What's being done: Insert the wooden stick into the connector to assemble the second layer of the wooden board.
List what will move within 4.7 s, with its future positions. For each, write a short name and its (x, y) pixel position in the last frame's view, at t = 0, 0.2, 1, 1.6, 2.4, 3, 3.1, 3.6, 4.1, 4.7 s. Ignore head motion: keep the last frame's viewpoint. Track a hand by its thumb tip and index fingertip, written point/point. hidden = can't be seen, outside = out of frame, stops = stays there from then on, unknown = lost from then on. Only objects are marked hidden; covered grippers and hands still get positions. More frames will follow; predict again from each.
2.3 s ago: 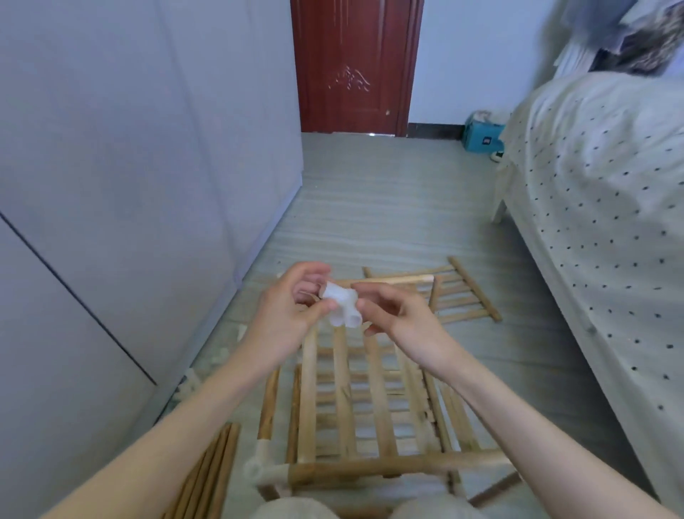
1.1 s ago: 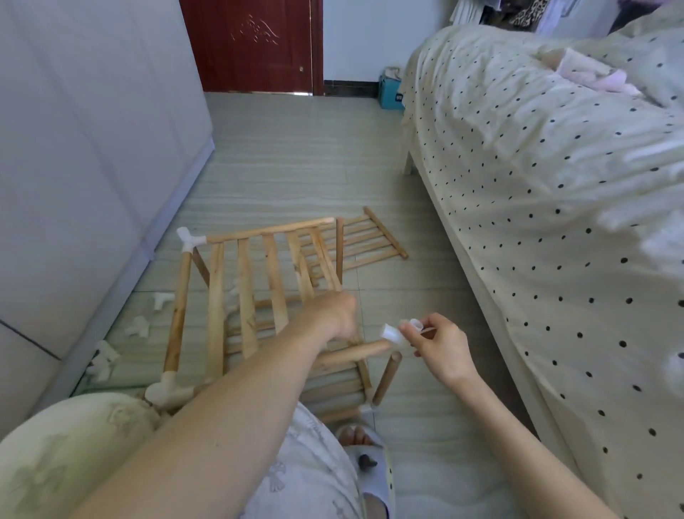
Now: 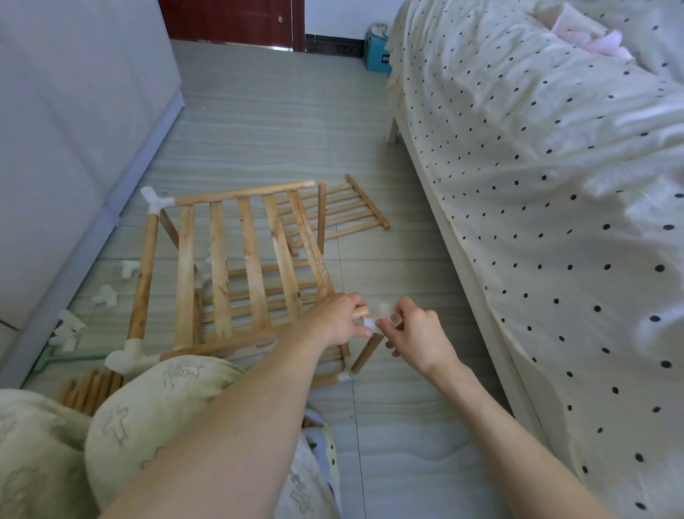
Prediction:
white plastic connector: (381, 320) (384, 319) (384, 322) (371, 327) (371, 347) (371, 339) (370, 338) (364, 340) (357, 339) (284, 353)
slatted wooden rack: (244, 273) (241, 272) (241, 280) (245, 276) (250, 275) (260, 268) (261, 268) (268, 261) (269, 260) (273, 253)
left hand: (372, 327)/(363, 301) (374, 324)/(363, 300) (353, 335)/(359, 338) (344, 339)/(323, 321) (344, 348)/(329, 340) (360, 327)/(327, 318) (356, 326)/(326, 317) (350, 331)/(328, 317) (313, 313)/(318, 307) (243, 313)/(272, 298)
right hand: (380, 319)/(394, 320) (382, 317)/(396, 320) (384, 324)/(396, 321) (383, 282)/(371, 308) (359, 321)/(343, 316) (367, 312)/(348, 327) (366, 311)/(343, 341) (361, 315)/(348, 341) (371, 315)/(351, 337) (311, 361)/(293, 357)

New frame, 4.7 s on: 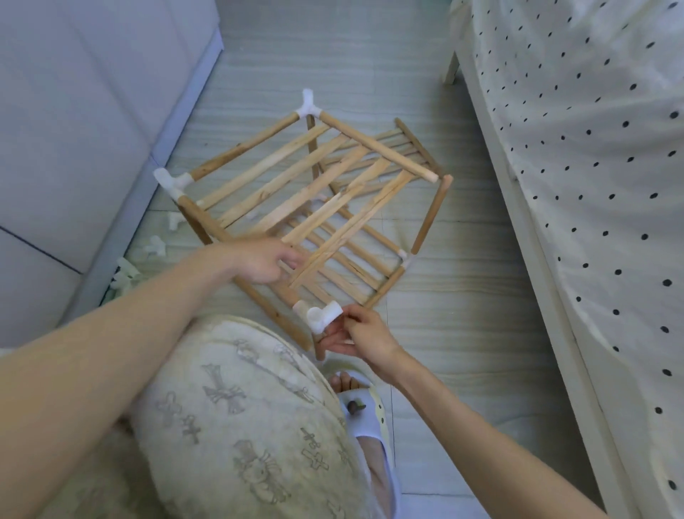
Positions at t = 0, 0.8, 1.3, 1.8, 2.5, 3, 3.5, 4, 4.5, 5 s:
white plastic connector: (320, 316) (305, 316) (289, 321) (275, 319) (267, 314) (264, 316) (251, 307) (222, 289) stops
slatted wooden rack: (310, 209) (300, 207) (300, 203) (307, 206) (318, 209) (320, 210) (327, 211) (323, 201) (323, 209) (323, 209)
wooden stick: hidden (102, 338) (102, 338) (102, 338) (102, 338) (102, 338) (102, 338) (102, 338) (166, 350) (180, 327)
left hand: (278, 272)/(308, 258) (316, 332)/(279, 259) (303, 337)/(268, 265) (284, 336)/(263, 281) (279, 326)/(260, 260) (276, 323)/(261, 245) (262, 316)/(257, 243) (180, 213)/(191, 201) (166, 340)/(164, 313) (191, 320)/(190, 301)
right hand: (347, 325)/(328, 320) (318, 325)/(285, 262) (289, 341)/(274, 262) (279, 335)/(268, 273) (269, 332)/(262, 264) (265, 331)/(263, 269) (253, 320)/(259, 263) (211, 228)/(209, 212) (197, 236)/(193, 215) (195, 238)/(192, 222)

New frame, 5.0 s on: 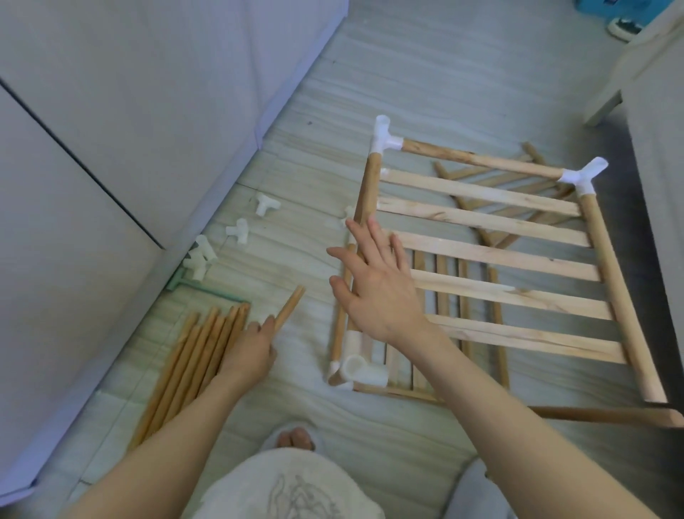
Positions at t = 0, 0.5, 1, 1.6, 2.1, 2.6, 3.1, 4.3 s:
white plastic connector: (358, 367) (358, 367) (358, 367) (370, 366) (358, 352) (345, 338) (366, 349) (371, 351)
slatted wooden rack: (483, 262) (483, 262) (483, 262) (477, 268) (474, 273) (463, 264) (479, 268) (478, 269)
wooden stick: (260, 348) (296, 296) (588, 400) (546, 409) (524, 399) (505, 393) (502, 385) (472, 380)
left hand: (268, 338)/(270, 312) (391, 281)/(397, 248) (461, 351)/(465, 317) (377, 384)/(382, 344) (370, 323)/(370, 329) (337, 311)/(353, 292) (366, 302)/(388, 304) (210, 264)/(210, 258)
right hand: (331, 271)/(326, 245) (435, 274)/(444, 233) (500, 364)/(494, 322) (474, 398)/(484, 373) (463, 396)/(479, 383) (437, 387)/(449, 376) (437, 366)/(443, 366) (313, 245)/(321, 235)

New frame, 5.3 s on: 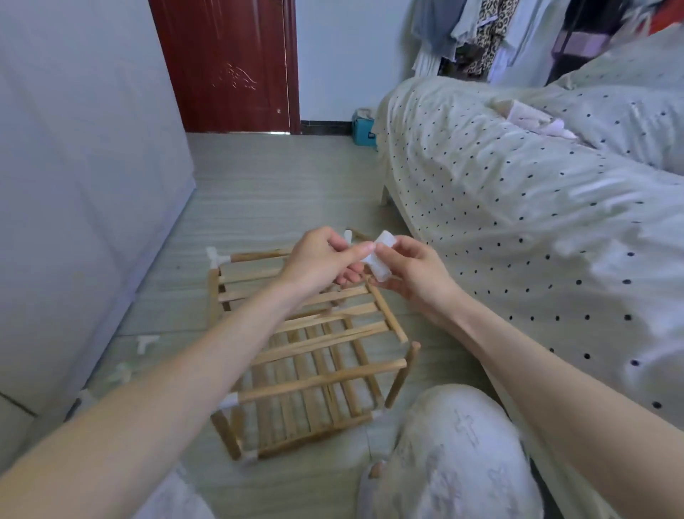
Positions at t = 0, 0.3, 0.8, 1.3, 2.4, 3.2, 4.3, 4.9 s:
slatted wooden rack: (305, 326) (305, 326) (297, 322) (294, 321) (282, 317) (277, 315) (267, 310) (267, 310)
wooden stick: (321, 380) (318, 381) (315, 384) (313, 381) (275, 380) (259, 378) (239, 369) (217, 365)
white plastic connector: (379, 257) (432, 327) (415, 337) (415, 341) (383, 363) (368, 370) (343, 377) (311, 386)
left hand: (371, 242)/(352, 250) (381, 355)/(380, 343) (380, 363)/(388, 359) (377, 358)/(383, 351) (361, 364)/(366, 361) (348, 370)/(354, 367) (316, 374)/(330, 371) (310, 383)/(299, 400)
right hand: (374, 244)/(375, 256) (431, 323)/(425, 316) (410, 330)/(419, 334) (408, 337)/(421, 353) (406, 347)/(384, 369) (393, 357)/(370, 384) (366, 367)/(347, 385) (316, 354)/(317, 368)

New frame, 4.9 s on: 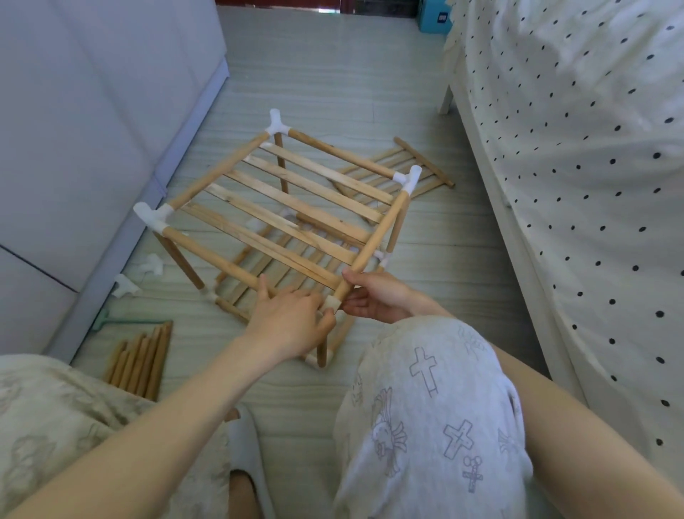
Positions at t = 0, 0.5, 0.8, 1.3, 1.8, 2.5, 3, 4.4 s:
wooden stick: (235, 270) (225, 268) (222, 268) (221, 268) (219, 270) (262, 279) (272, 284) (274, 283)
white plastic connector: (330, 306) (325, 313) (322, 315) (316, 319) (313, 322) (384, 301) stops
left hand: (328, 304)/(316, 318) (321, 308)/(310, 316) (319, 313)/(305, 324) (315, 314)/(300, 328) (312, 312)/(296, 323) (328, 307)/(338, 283) (359, 296)/(366, 245) (339, 287)/(324, 287)
right hand: (339, 273)/(339, 288) (337, 267)/(335, 285) (341, 258)/(336, 273) (335, 268)/(328, 281) (329, 277)/(323, 288) (371, 259)/(375, 271) (386, 250)/(384, 269) (378, 237)/(377, 254)

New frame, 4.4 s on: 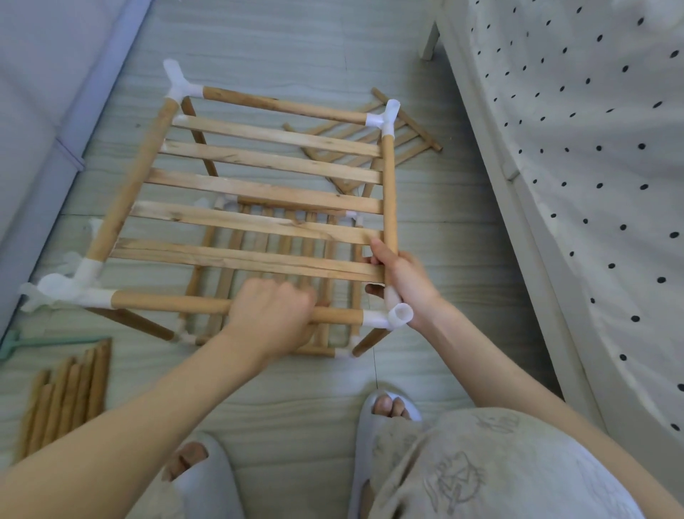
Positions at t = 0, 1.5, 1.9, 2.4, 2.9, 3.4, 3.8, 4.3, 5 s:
slatted wooden rack: (259, 209) (271, 211) (269, 207) (271, 205) (276, 203) (276, 202) (280, 202) stops
wooden stick: (235, 307) (259, 304) (267, 299) (274, 299) (278, 293) stops
white plastic connector: (392, 312) (391, 301) (393, 292) (418, 271) stops
bunch of wooden sticks: (48, 407) (48, 407) (48, 407) (48, 407) (48, 407) (48, 407) (48, 407) (48, 407) (36, 439)
left hand: (323, 306)/(303, 306) (290, 303)/(278, 234) (297, 296)/(284, 232) (258, 294)/(245, 230) (243, 294)/(231, 222) (229, 286)/(211, 228) (214, 303)/(214, 230) outside/(1, 223) (64, 410)/(18, 398)
right hand: (370, 235)/(370, 258) (378, 239)/(384, 253) (376, 229)/(391, 237) (299, 308)/(326, 232) (308, 297)/(328, 228) (310, 282)/(345, 235) (318, 295)/(332, 221) (94, 247)/(127, 199) (109, 235)/(105, 205)

